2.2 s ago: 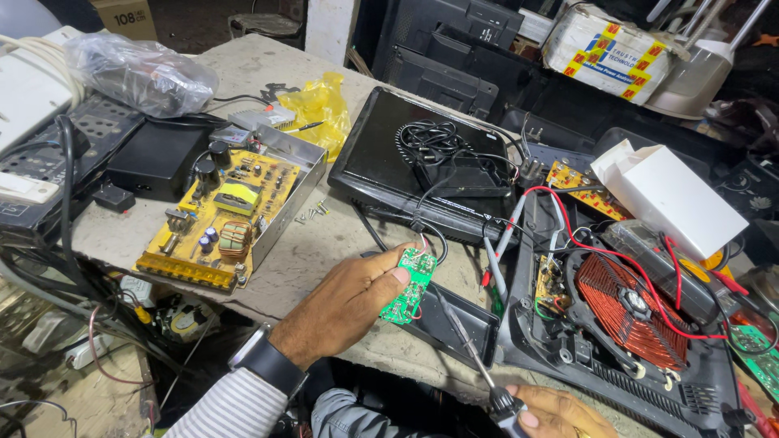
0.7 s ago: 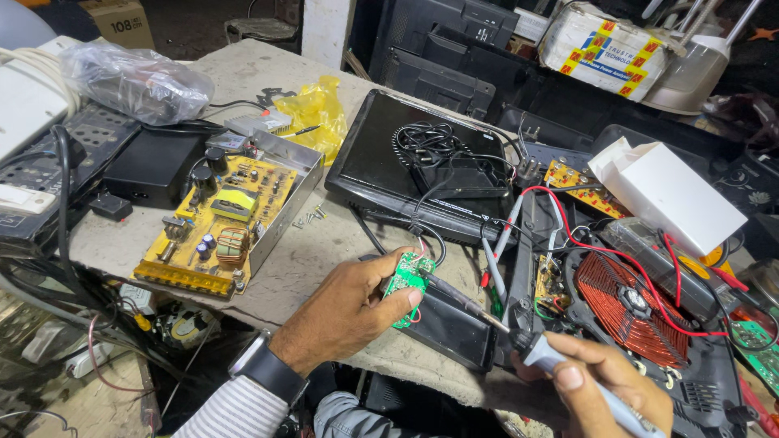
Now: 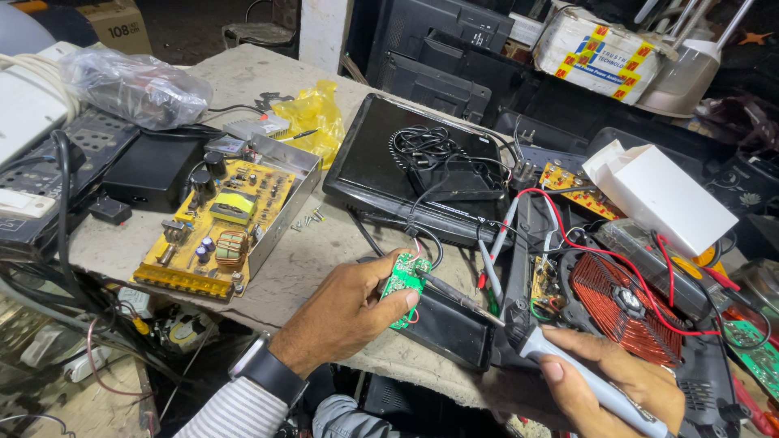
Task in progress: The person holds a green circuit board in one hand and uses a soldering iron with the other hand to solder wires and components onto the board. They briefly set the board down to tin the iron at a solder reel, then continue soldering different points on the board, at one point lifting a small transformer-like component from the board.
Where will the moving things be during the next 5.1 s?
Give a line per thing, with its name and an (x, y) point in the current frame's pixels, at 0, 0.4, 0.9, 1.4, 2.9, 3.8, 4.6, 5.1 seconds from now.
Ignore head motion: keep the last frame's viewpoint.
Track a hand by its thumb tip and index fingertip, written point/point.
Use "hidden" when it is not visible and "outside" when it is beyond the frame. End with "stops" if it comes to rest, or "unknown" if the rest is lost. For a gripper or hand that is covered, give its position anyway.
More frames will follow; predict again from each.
soldering iron with grey handle: (528, 341) (528, 342) (518, 348) (487, 369) (491, 350) (477, 375) (500, 373) (502, 366)
left hand: (412, 297)/(420, 255) (410, 296)/(420, 252) (411, 294)/(420, 251) (415, 287)/(423, 270) (418, 287)/(418, 275) (417, 289)/(414, 265) (417, 293)/(414, 274) (417, 290)/(413, 277)
right hand: (551, 360)/(556, 330) (556, 366)/(560, 336) (536, 371)/(549, 338) (487, 379)/(498, 380) (470, 368)/(472, 363) (473, 376)/(460, 380) (491, 390)/(503, 368) (498, 394)/(497, 391)

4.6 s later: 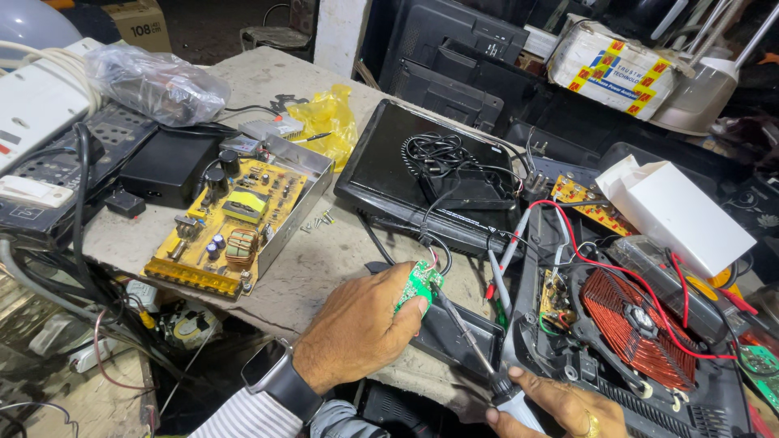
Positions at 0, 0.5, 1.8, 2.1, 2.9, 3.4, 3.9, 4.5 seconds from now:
soldering iron with grey handle: (504, 391) (506, 384) (551, 343) (545, 351) (526, 371) (517, 377) stops
right hand: (494, 408)/(507, 386) (501, 412)/(500, 410) (576, 365)/(574, 355) (562, 377)/(572, 356) (528, 385)/(555, 367) (522, 393)/(547, 374) stops

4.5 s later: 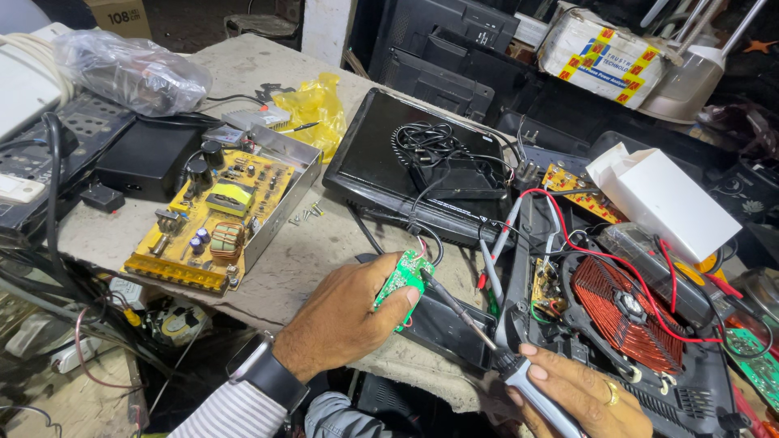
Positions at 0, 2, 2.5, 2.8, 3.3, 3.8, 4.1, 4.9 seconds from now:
small green circuit board: (404, 281) hidden hidden (419, 291) (403, 288) stops
soldering iron with grey handle: (511, 365) outside outside outside (551, 266) (544, 271) (544, 273) (541, 242)
right hand: (512, 379)/(539, 362) outside outside unknown

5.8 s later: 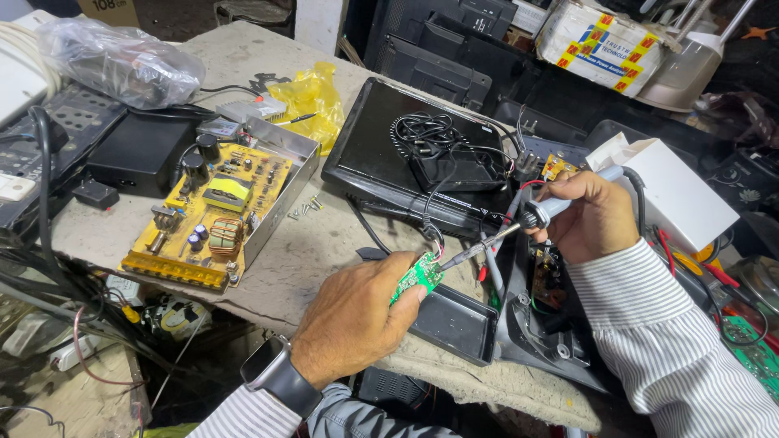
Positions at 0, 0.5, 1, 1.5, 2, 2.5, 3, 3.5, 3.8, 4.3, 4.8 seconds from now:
soldering iron with grey handle: (533, 218) (534, 219) (553, 236) (569, 231) (562, 275) (546, 341) (537, 342) (534, 340) (535, 334) (532, 344) (528, 352)
right hand: (563, 184)/(554, 190) (562, 187)/(551, 193) (601, 208)/(589, 218) (611, 206)/(598, 218) (596, 273)/(596, 269) (555, 367)/(577, 337) (546, 368)/(566, 341) (542, 362)/(564, 340) (539, 356)/(564, 326) (533, 365)/(557, 343) (529, 380)/(547, 355)

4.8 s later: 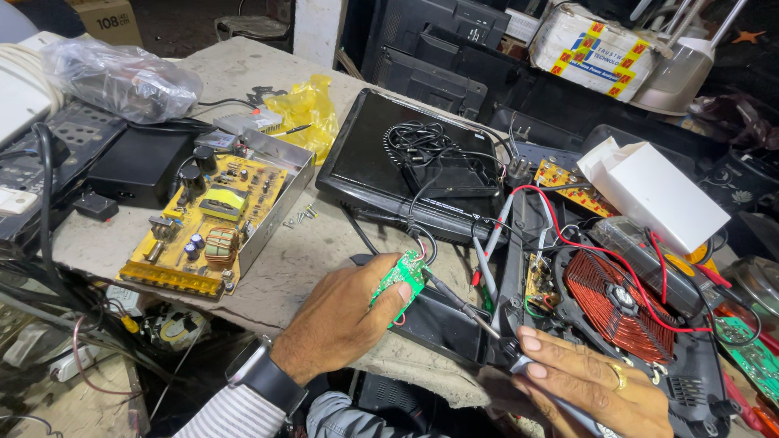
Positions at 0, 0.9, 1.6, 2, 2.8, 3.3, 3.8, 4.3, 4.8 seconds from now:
soldering iron with grey handle: (514, 354) (511, 351) (519, 347) (520, 345) (520, 345) (544, 290) (481, 247) (537, 235) (532, 339)
right hand: (516, 382)/(531, 356) (515, 378)/(531, 354) (521, 367)/(541, 345) (524, 369)/(543, 344) (524, 369)/(544, 346) (566, 304)/(569, 289) (479, 192)/(481, 213) (570, 197)/(562, 216) (544, 366)/(562, 333)

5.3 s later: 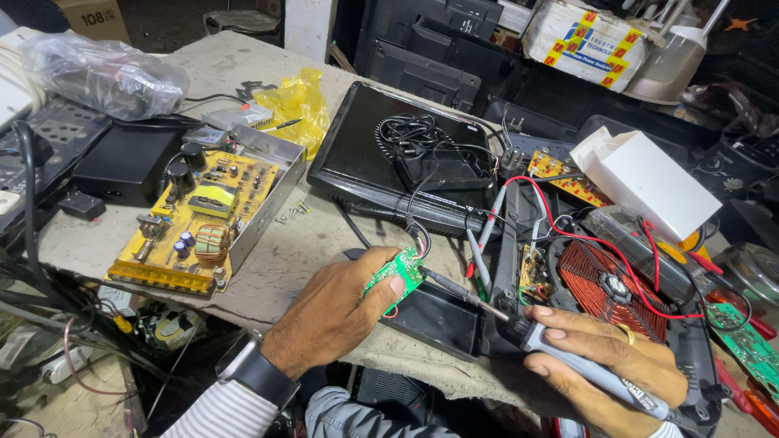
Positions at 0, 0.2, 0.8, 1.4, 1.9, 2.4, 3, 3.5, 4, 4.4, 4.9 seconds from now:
soldering iron with grey handle: (527, 333) (529, 335) (515, 341) (516, 340) (511, 349) (532, 318) (524, 220) (585, 209) (555, 285) (542, 283) (537, 269)
right hand: (534, 359)/(553, 328) (535, 357)/(553, 326) (523, 369)/(539, 343) (524, 367)/(541, 343) (509, 373)/(534, 350) (545, 341)/(556, 313) (543, 194)/(546, 204) (606, 179)/(596, 196) (582, 295)/(585, 279) (566, 293)/(569, 273) (564, 269)/(551, 260)

